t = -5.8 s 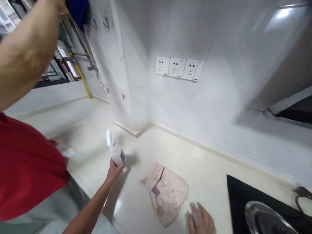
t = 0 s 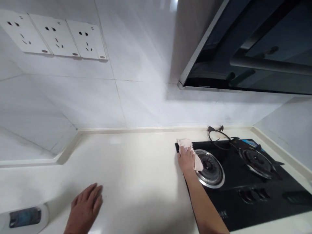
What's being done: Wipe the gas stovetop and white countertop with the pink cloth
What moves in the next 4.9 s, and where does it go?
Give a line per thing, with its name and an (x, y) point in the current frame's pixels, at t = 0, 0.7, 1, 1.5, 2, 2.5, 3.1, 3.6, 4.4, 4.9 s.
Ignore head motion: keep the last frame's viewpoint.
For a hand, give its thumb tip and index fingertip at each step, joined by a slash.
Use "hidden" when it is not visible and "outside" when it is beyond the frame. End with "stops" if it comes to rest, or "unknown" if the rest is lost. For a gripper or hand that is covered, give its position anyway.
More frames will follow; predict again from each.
pink cloth: (190, 153) (233, 191) (223, 197) (145, 182) (149, 188) (149, 188) (161, 172) (160, 199) (157, 147) (89, 154)
left hand: (98, 196)/(101, 187) (100, 194)/(102, 185) (100, 195)/(103, 186) (101, 198)/(104, 189) (100, 199)/(104, 190) (131, 211)/(131, 194) (165, 207)/(166, 189) outside/(162, 209) (158, 162)/(157, 150) (101, 161)/(91, 155)
right hand: (180, 154)/(182, 147) (226, 192)/(231, 187) (211, 197)/(214, 192) (147, 199)/(144, 191) (178, 187)/(180, 179) (172, 191)/(175, 180) (172, 192)/(176, 180) (177, 190)/(178, 181) (175, 190)/(178, 180) (174, 191)/(177, 178)

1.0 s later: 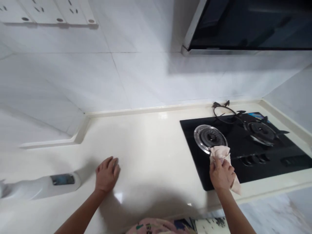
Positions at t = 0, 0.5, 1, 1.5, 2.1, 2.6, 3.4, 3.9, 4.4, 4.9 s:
pink cloth: (223, 162) (153, 155) (156, 159) (156, 159) (167, 147) (167, 167) (161, 126) (99, 136) (164, 157) (150, 168)
left hand: (116, 166)/(116, 160) (117, 168)/(118, 162) (116, 169)/(118, 163) (143, 176)/(142, 164) (172, 172)/(172, 159) (171, 200)/(170, 173) (163, 139)/(161, 128) (111, 140)/(101, 136) (169, 181)/(168, 166) (131, 162)/(136, 153)
right hand: (212, 163)/(215, 159) (156, 166)/(152, 161) (183, 156)/(184, 151) (177, 160)/(180, 152) (177, 161)/(180, 152) (182, 159)/(183, 152) (180, 159)/(182, 152) stops

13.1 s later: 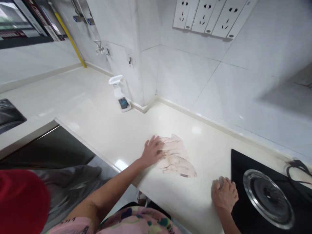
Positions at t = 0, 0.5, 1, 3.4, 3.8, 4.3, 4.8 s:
pink cloth: (175, 157) (173, 158) (173, 158) (191, 160) (190, 158) (197, 165) (206, 173)
left hand: (161, 152)/(161, 144) (130, 143)/(128, 136) stops
right hand: (218, 182)/(222, 177) (218, 184)/(222, 177) (200, 189)/(198, 185) (215, 165)/(217, 172) (204, 162)/(207, 163) unknown

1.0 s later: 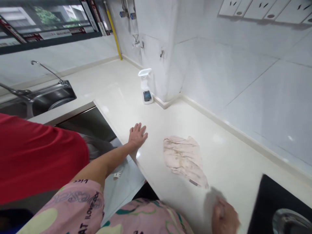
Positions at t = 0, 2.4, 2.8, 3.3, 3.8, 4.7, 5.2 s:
pink cloth: (184, 160) (204, 167) (202, 165) (210, 175) (218, 187) (186, 162) (197, 140)
right hand: (208, 200)/(206, 196) (233, 182)/(233, 190) (220, 174)/(223, 177) unknown

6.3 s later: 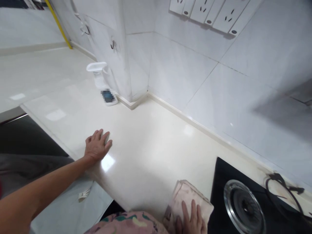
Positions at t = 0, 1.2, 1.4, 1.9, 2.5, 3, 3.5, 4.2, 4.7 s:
pink cloth: hidden (147, 117) (133, 134) (183, 169) (148, 135) (129, 149) (145, 114) (195, 141) (195, 185)
left hand: (110, 140)/(108, 133) (108, 142)/(107, 135) (108, 142)/(107, 135) (109, 142)/(107, 135) (110, 143)/(108, 135) (108, 143)/(108, 135) (108, 143)/(107, 136) (107, 140)/(106, 133) (111, 139)/(110, 126)

